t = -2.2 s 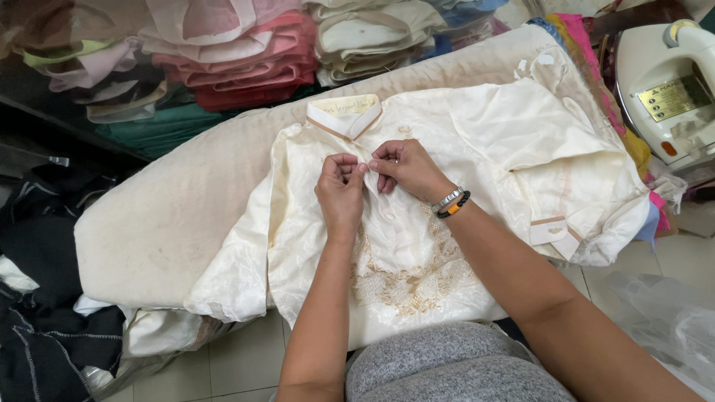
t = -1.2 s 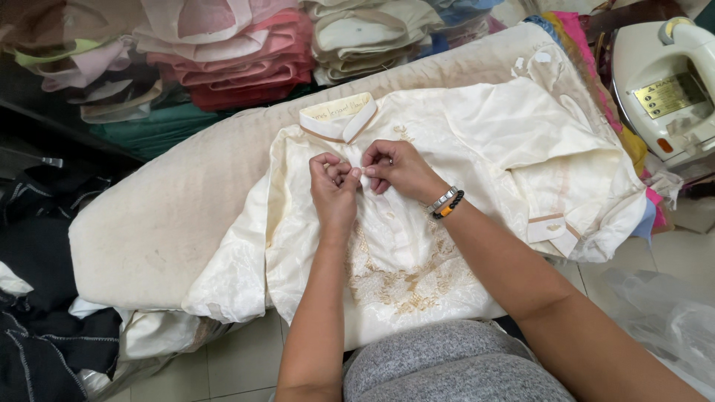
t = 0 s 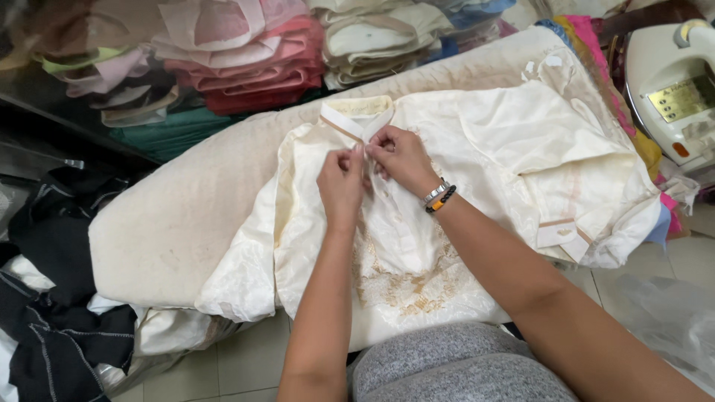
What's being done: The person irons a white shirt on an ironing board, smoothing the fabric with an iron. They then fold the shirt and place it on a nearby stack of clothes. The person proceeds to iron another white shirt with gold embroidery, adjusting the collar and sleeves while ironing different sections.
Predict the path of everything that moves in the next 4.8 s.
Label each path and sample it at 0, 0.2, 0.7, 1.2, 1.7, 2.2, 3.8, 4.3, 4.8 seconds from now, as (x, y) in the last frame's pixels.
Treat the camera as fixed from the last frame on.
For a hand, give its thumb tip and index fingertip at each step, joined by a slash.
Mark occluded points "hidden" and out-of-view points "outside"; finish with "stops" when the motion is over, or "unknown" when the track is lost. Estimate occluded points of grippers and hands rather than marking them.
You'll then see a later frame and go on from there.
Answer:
cream shirt with gold embroidery: (399, 232) (398, 232) (402, 232) (402, 232) (402, 232) (401, 233) (395, 193) stops
pink spray bottle with orange trigger: hidden hidden hidden hidden hidden hidden hidden (605, 207) (503, 305)
left hand: (361, 160)/(356, 166) (357, 155)/(353, 164) (370, 156)/(358, 156) (364, 160)/(361, 163) (361, 160)/(360, 166) (360, 163)/(363, 170) (282, 199)/(257, 175) (256, 272)/(213, 244) (254, 327)/(215, 310)

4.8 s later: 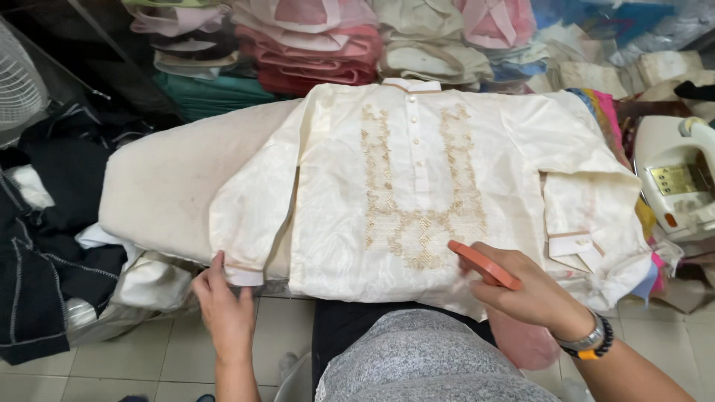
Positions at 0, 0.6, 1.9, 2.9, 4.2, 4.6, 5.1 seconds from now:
cream shirt with gold embroidery: (422, 192) (424, 188) (409, 196) (404, 199) (329, 220) (331, 210) (310, 198)
pink spray bottle with orange trigger: (512, 307) (482, 279) (531, 261) (558, 226) hidden hidden hidden
left hand: (249, 289)/(217, 261) (332, 313)/(345, 323) (273, 256)/(236, 222) (319, 243)/(310, 194) (352, 270)/(346, 242) (326, 221)/(301, 184) (293, 215)/(276, 173)
right hand: (476, 292)/(456, 266) (442, 268)/(440, 258) (493, 236)/(490, 227) (539, 218)/(535, 180) (546, 43)/outside (599, 203)/(601, 189) (618, 227)/(608, 206)

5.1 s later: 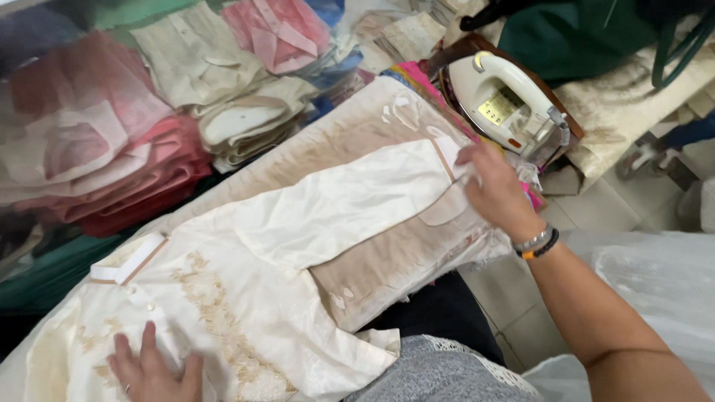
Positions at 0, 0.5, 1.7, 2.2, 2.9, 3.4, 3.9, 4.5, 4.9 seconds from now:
white electric iron: (505, 105) (498, 99) (493, 100) (507, 95) (295, 231) (264, 206) (261, 209) (254, 213) (355, 207)
left hand: (201, 359)/(154, 333) (234, 312)/(195, 298) (234, 311)/(193, 302) (234, 315)/(198, 303) (229, 317)/(194, 309) stops
right hand: (478, 186)/(459, 174) (488, 92)/(495, 72) (475, 77)/(491, 68) (494, 94)/(535, 85) (303, 245)/(315, 217) (267, 222)/(280, 199) (266, 230)/(279, 203) (265, 232)/(277, 205) (358, 221)/(383, 193)

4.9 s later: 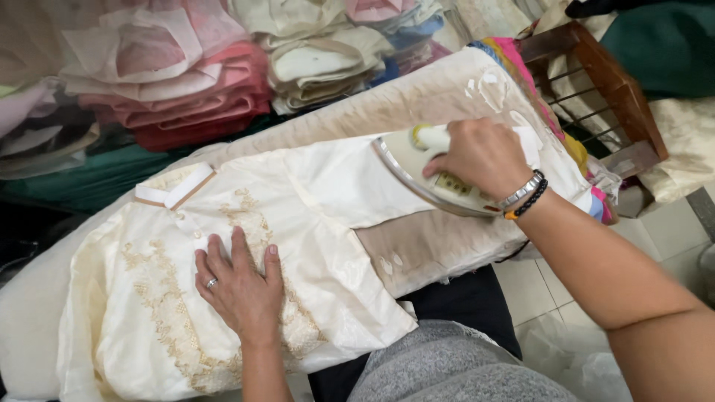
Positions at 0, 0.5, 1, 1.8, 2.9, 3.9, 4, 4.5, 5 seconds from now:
cream shirt with gold embroidery: (240, 268) (240, 268) (240, 268) (240, 268) (240, 268) (268, 280) stops
white electric iron: (441, 170) (358, 154) (352, 151) (429, 182) (360, 162) (275, 170) (291, 194) (287, 193) (280, 201)
left hand: (271, 254)/(237, 236) (270, 254)/(236, 237) (270, 252)/(235, 241) (268, 251)/(235, 240) (268, 251)/(232, 240) (170, 235)/(157, 231) (193, 216)/(177, 213) (189, 212)/(180, 209) (171, 218)/(161, 208)
right hand: (423, 187)/(455, 165) (345, 177)/(365, 149) (339, 171)/(366, 147) (424, 204)/(439, 167) (356, 184)/(377, 151) (266, 198)/(276, 166) (290, 219)/(294, 183) (282, 218)/(284, 182) (278, 224)/(273, 189)

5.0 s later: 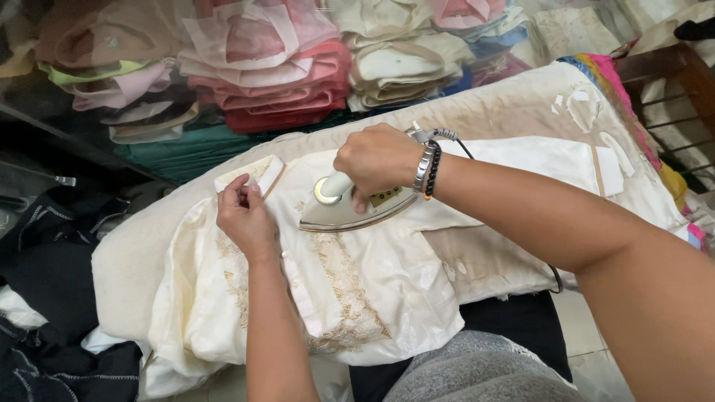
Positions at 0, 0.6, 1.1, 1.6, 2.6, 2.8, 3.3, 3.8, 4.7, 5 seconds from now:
cream shirt with gold embroidery: (318, 268) (317, 268) (320, 264) (318, 261) (315, 252) (315, 252) (319, 253) (318, 253) (324, 255) (317, 261)
white electric iron: (360, 192) (327, 179) (429, 203) (475, 199) (573, 191) (563, 143) (517, 136) (515, 132) (507, 188) (453, 144)
left hand: (252, 195)/(247, 185) (249, 195)/(235, 185) (272, 189)/(259, 186) (269, 191)/(257, 186) (256, 198)/(241, 189) (256, 198)/(242, 188) (257, 197)/(245, 187) (257, 200)/(244, 188) (256, 202)/(244, 190) (255, 195)/(241, 188)
right hand: (356, 214)/(354, 179) (321, 204)/(330, 172) (421, 224)/(429, 190) (470, 218)/(487, 178) (568, 211)/(588, 181) (535, 162)/(575, 139) (504, 162)/(527, 133) (497, 159)/(523, 129) (492, 207)/(515, 181) (444, 175)/(467, 137)

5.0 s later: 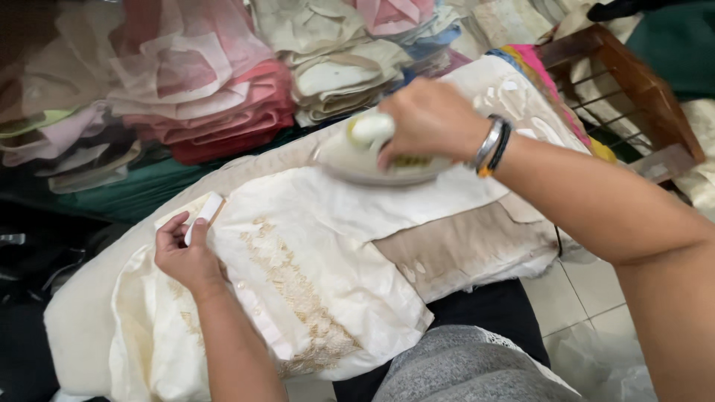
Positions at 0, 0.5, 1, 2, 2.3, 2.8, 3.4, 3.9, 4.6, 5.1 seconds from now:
cream shirt with gold embroidery: (271, 285) (274, 285) (278, 284) (320, 282) (320, 282) (320, 282) (320, 282) (320, 282) (355, 284) (368, 260)
white electric iron: (385, 151) (296, 214) (388, 218) (603, 174) (580, 165) (540, 158) (537, 167) (535, 161) (651, 109) (652, 116)
left hand: (204, 227)/(187, 222) (195, 229)/(186, 224) (197, 229)/(189, 225) (318, 210)/(294, 169) (372, 224)/(337, 183) (375, 235)/(327, 190) (376, 235)/(327, 190) (375, 234)/(327, 191) (349, 261)/(339, 251) (330, 186)/(317, 185)
right hand: (381, 182)/(398, 142) (301, 242)/(293, 210) (383, 242)/(389, 204) (559, 183)/(607, 177) (529, 180)/(562, 164) (489, 168)/(525, 155) (493, 181)/(531, 170) (488, 176)/(525, 165) (615, 109)/(659, 99) (462, 269)/(442, 230)

